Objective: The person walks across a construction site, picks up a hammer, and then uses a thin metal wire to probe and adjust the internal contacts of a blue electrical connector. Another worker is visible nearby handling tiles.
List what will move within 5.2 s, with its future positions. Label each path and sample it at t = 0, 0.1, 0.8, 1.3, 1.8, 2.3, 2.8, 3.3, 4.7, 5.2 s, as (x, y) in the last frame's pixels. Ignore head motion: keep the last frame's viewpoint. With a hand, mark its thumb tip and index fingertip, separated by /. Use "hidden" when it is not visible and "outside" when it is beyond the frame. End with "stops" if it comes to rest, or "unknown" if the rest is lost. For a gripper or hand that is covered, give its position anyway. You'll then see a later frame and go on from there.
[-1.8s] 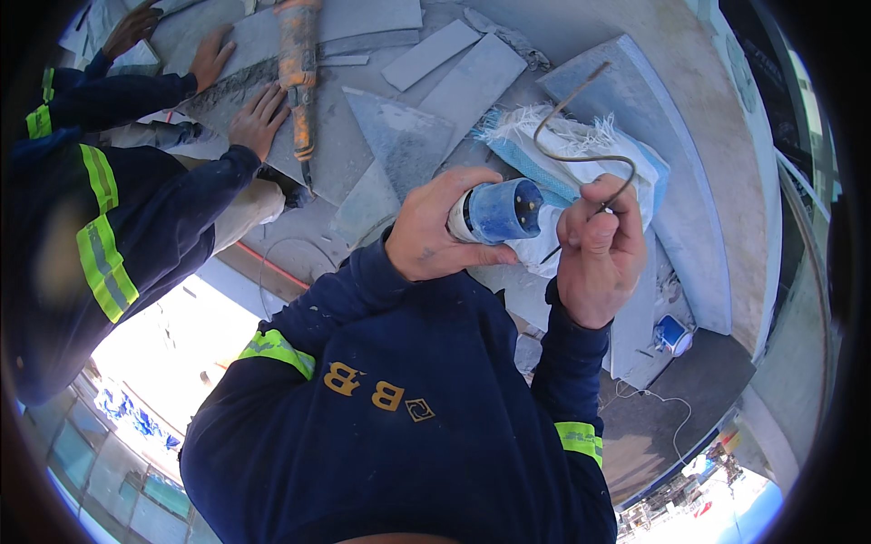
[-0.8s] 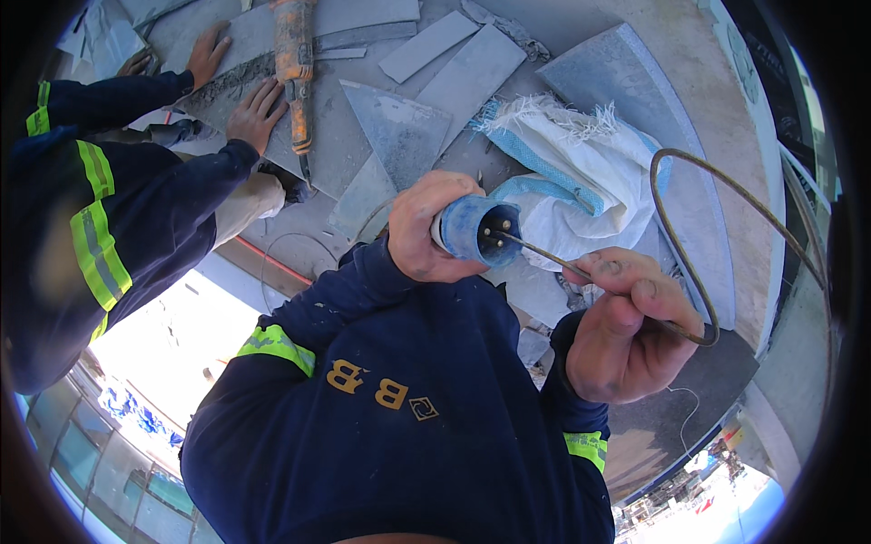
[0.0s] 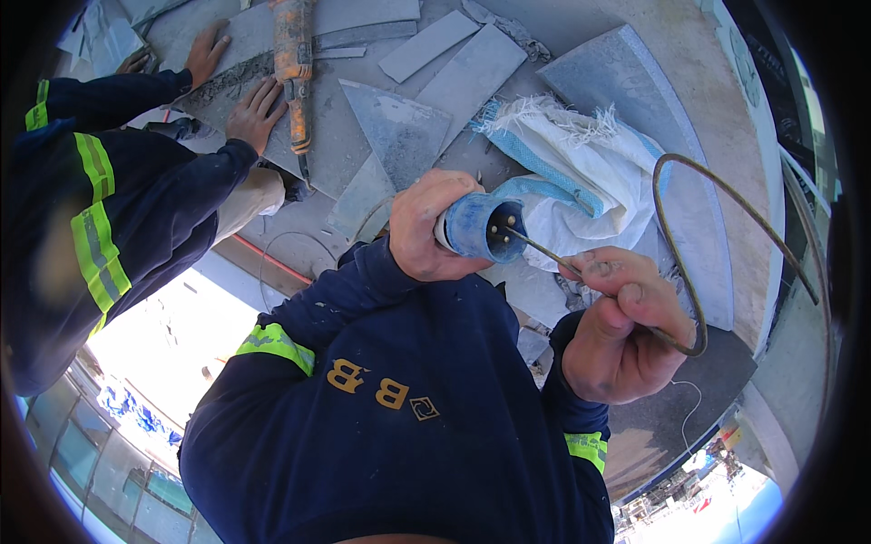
blue and white electrical connector: (480, 227) (480, 226) (482, 222) (486, 220) (486, 221) (490, 210) (487, 211) (491, 212) (501, 213) (491, 227)
bent S-shaped metal wire: (691, 292) (692, 291) (685, 269) (679, 315) (689, 305) (704, 268) (725, 263) (724, 262) hidden hidden
left hand: (502, 248)/(471, 187) (502, 246)/(471, 185) (498, 240)/(474, 183) (499, 242)/(476, 184) (501, 242)/(478, 184) (508, 234)/(477, 176) (511, 234)/(476, 174) (511, 235)/(481, 171) (526, 237)/(499, 165) (507, 253)/(476, 188)
right hand: (601, 304)/(626, 298) (605, 298)/(628, 297) (610, 271)/(620, 252) (626, 266)/(663, 237) (599, 260)/(649, 178) (597, 243)/(622, 199) (666, 236)/(644, 200) (658, 241)/(657, 210) (643, 209)/(683, 158) (475, 282)/(521, 176)

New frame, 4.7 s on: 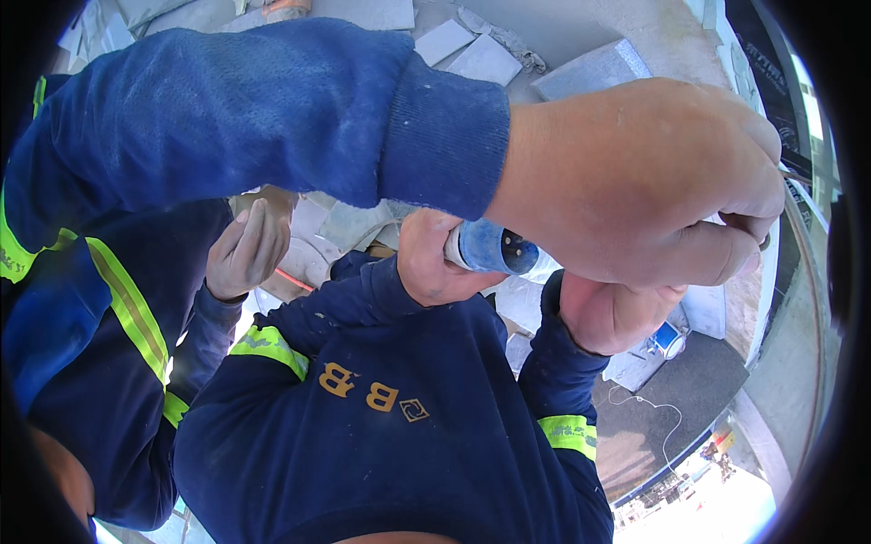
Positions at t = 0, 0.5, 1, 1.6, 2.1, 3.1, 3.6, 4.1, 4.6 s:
blue and white electrical connector: (491, 246) (481, 260) (472, 291) (437, 319) (422, 334) (437, 351) (404, 334) (358, 319) (358, 322)
left hand: (515, 266)/(491, 203) (497, 280)/(468, 222) (467, 315)/(464, 261) (449, 342)/(436, 269) (444, 317)/(424, 290) (454, 360)/(447, 334) (425, 349)/(406, 318) (387, 335)/(352, 301) (389, 335)/(349, 305)
right hand: (627, 258)/(673, 208) (464, 315)/(512, 215) (469, 327)/(497, 254) (410, 352)/(463, 293) (402, 387)/(444, 318) (540, 293)/(541, 284) (510, 274)/(510, 264) (483, 266)/(485, 256) (483, 267)/(482, 259)

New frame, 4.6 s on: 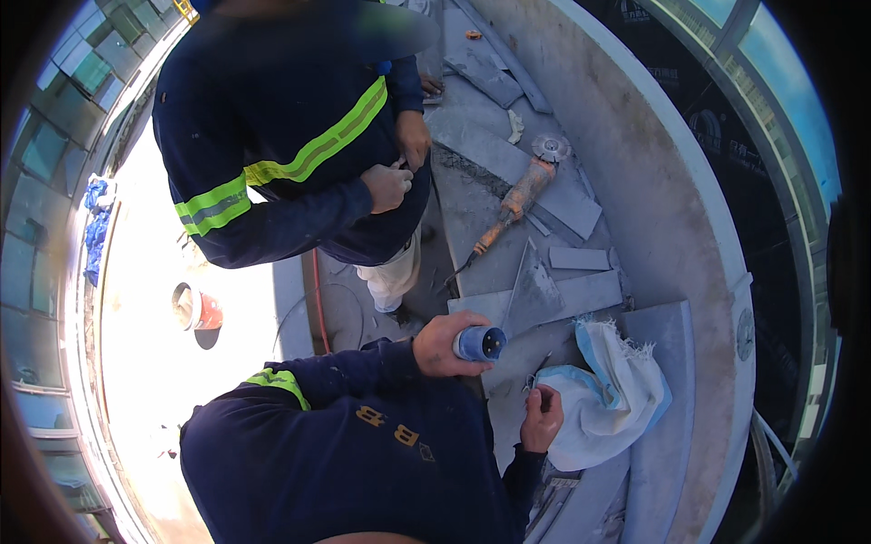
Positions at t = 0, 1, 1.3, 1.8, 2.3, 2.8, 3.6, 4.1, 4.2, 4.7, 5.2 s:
blue and white electrical connector: (479, 344) (483, 338) (468, 333) (455, 315) (459, 293) (465, 293) (474, 291) (480, 289) (481, 288) (481, 283) (485, 290)
thin metal screwdriver: hidden hidden hidden hidden (523, 244) (513, 323) (516, 305) (520, 301) (520, 301) (523, 292) (530, 295)
left hand: (485, 369)/(489, 327) (490, 363)/(493, 320) (476, 357)/(475, 315) (463, 338)/(462, 299) (463, 313)/(465, 280) (464, 311)/(473, 270) (481, 302)/(484, 265) (484, 301)/(490, 262) (485, 304)/(492, 263) (487, 299)/(491, 259) (485, 309)/(496, 267)
right hand: (535, 392)/(536, 389) (557, 316)/(553, 312) (542, 219)/(525, 215) (471, 180)/(467, 198) (529, 260)/(523, 275) (537, 344)/(530, 345) (530, 324)/(536, 325) (534, 320)/(541, 322) (535, 320)/(542, 322) (548, 308)/(546, 292) (553, 326)/(554, 307)

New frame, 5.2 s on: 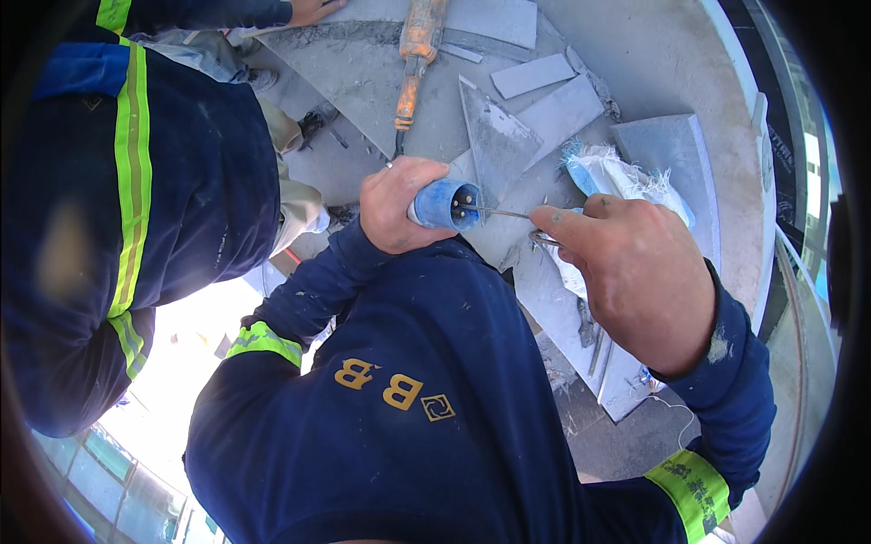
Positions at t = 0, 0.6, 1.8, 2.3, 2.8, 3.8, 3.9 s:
blue and white electrical connector: (445, 204) (446, 197) (455, 209) (477, 231) (504, 241) (613, 291) (614, 291)
thin metal screwdriver: (523, 216) (527, 211) (542, 233) (570, 250) (593, 279) (703, 284) (705, 281)
left hand: (455, 220)/(446, 172) (458, 210)/(444, 160) (465, 226)/(453, 178) (489, 244)/(476, 204) (529, 262)/(506, 217) (573, 308)/(607, 260) (576, 311)/(611, 263)
right hand: (576, 263)/(566, 226) (572, 223)/(583, 215) (567, 242)/(588, 232) (604, 281)/(612, 266) (638, 271)/(644, 249) (646, 331)/(638, 249) (654, 327)/(640, 244)

